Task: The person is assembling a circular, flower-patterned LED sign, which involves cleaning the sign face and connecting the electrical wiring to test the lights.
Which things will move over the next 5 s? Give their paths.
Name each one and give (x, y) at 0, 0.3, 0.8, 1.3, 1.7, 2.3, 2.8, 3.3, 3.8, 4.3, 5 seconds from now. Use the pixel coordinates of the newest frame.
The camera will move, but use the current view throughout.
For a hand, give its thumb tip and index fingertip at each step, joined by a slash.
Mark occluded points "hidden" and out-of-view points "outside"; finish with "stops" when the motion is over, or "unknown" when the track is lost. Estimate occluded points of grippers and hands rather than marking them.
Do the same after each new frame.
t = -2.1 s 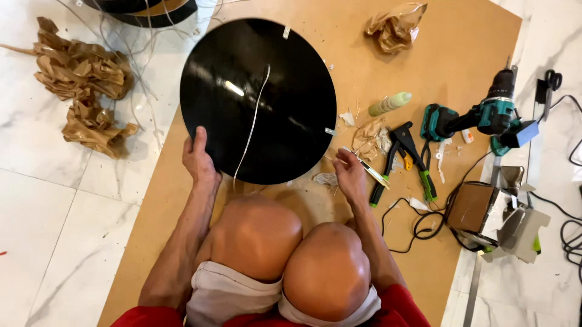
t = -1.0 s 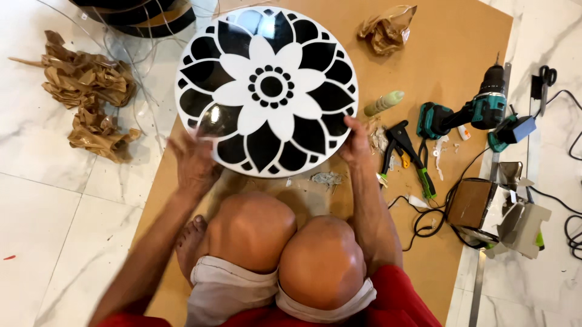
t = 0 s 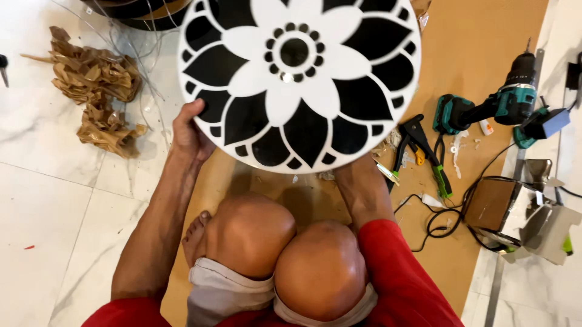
round flower-patterned LED sign: (298, 56) (298, 64) (248, 80) (257, 99) (258, 102) stops
small white cleaning rag: (326, 175) (326, 175) (326, 175) (326, 175) (326, 175) (326, 175) (338, 191) (316, 112) (292, 145) (308, 139) (296, 173)
left hand: (205, 95)/(219, 87) (210, 95)/(217, 86) (184, 114)/(191, 104) (202, 134)/(202, 125) (200, 135)/(201, 134) (218, 135)/(192, 120) (231, 162)/(199, 144) (241, 172)/(203, 156) (244, 171)/(211, 157) stops
right hand: (344, 124)/(325, 123) (336, 132)/(325, 137) (370, 170)/(367, 168) (353, 151)/(349, 151) (349, 153)/(344, 152) (363, 148)/(364, 144) (347, 193)/(341, 188) (325, 111)/(323, 104) (303, 149)/(292, 139) (318, 141)/(310, 130) (299, 165)/(291, 160)

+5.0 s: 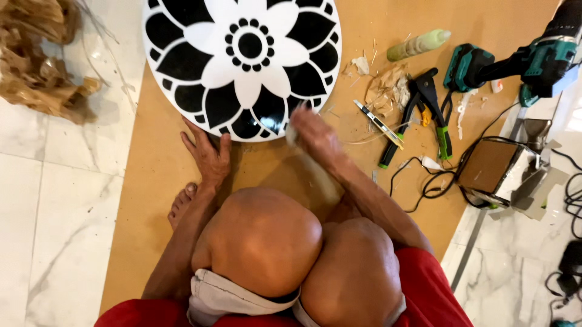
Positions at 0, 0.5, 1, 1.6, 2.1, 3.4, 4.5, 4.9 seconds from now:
small white cleaning rag: (293, 134) (328, 131) stops
light green squeeze bottle: (417, 45) (417, 45) (367, 23) (324, 41) (332, 27) hidden (415, 17) (400, 14)
left hand: (231, 133)/(188, 116) (221, 137)/(176, 122) (224, 136)/(188, 119) stops
right hand: (298, 126)/(289, 120) (386, 96)/(386, 86) (364, 42)/(381, 5) (329, 39)/(316, 26) (348, 17)/(333, 10) unknown

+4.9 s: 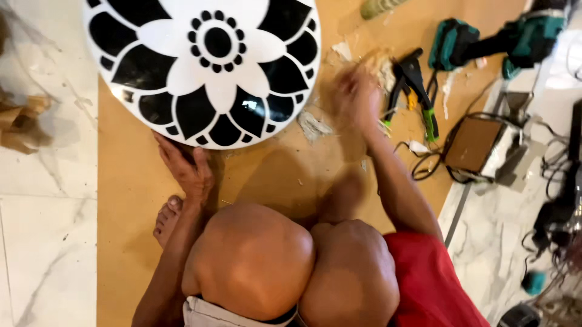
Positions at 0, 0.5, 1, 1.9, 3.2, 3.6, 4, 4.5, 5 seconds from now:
small white cleaning rag: (314, 125) (292, 79) (192, 36) (156, 50) hidden (136, 43) outside outside (185, 93)
left hand: (198, 147)/(156, 133) (220, 121)/(169, 101) (227, 126)/(165, 104) (229, 124)/(165, 103) (233, 131)/(166, 104) (227, 126)/(162, 102) stops
right hand: (347, 81)/(349, 74) (298, 84)/(293, 80) (217, 35)/(179, 28) (190, 42)/(144, 29) (151, 70)/(120, 40) (143, 53)/(114, 19) outside outside (196, 101)/(171, 76)

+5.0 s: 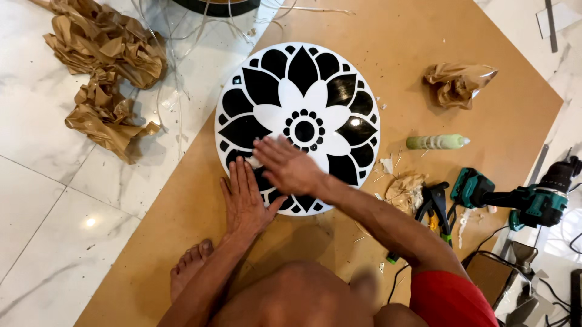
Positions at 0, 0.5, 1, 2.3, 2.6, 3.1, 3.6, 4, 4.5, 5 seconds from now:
small white cleaning rag: (256, 158) (298, 65) (335, 59) (230, 80) (227, 123) (235, 116) (246, 59) (218, 168) (227, 92) (231, 167)
left hand: (286, 196)/(249, 162) (286, 196)/(246, 162) (288, 197)/(249, 162) (288, 198)/(249, 163) (287, 197)/(248, 163) (287, 198)/(248, 164) (284, 197)/(244, 163) (283, 198)/(250, 167) (282, 235)/(265, 199) (279, 236)/(266, 200)
right hand: (265, 168)/(256, 144) (291, 83)/(306, 56) (323, 69)/(344, 55) (229, 111)/(225, 78) (239, 124)/(229, 105) (241, 130)/(237, 104) (241, 72)/(249, 45) (230, 164)/(213, 148) (229, 116)/(221, 88) (243, 168)/(227, 152)

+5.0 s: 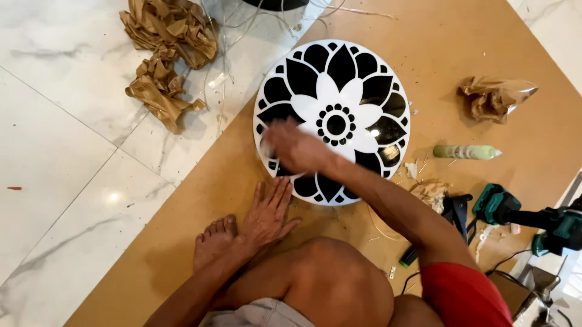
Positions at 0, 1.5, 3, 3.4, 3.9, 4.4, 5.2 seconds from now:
small white cleaning rag: (266, 147) (313, 187) (350, 103) (355, 110) (292, 171) (335, 65) (373, 66)
left hand: (301, 220)/(293, 183) (288, 206)/(281, 172) (287, 180)/(263, 133) stops
right hand: (277, 150)/(264, 133) (326, 193)/(314, 177) (357, 115)/(349, 104) (367, 122)/(361, 107) (302, 176)/(290, 153) (330, 79)/(341, 57) (365, 70)/(387, 61)

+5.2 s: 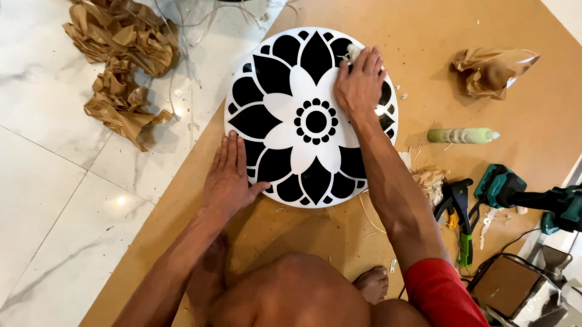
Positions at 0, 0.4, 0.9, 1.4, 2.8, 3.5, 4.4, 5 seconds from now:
small white cleaning rag: (352, 53) (351, 56) (350, 60) (369, 144) (326, 37) (377, 130) (373, 116) (366, 99)
right hand: (342, 60)/(367, 46) (254, 73)/(252, 42) (354, 72)/(361, 47) (370, 151)/(377, 128) (325, 49)/(332, 25) (379, 141)/(383, 120) (376, 130)/(382, 109) (368, 110)/(373, 89)

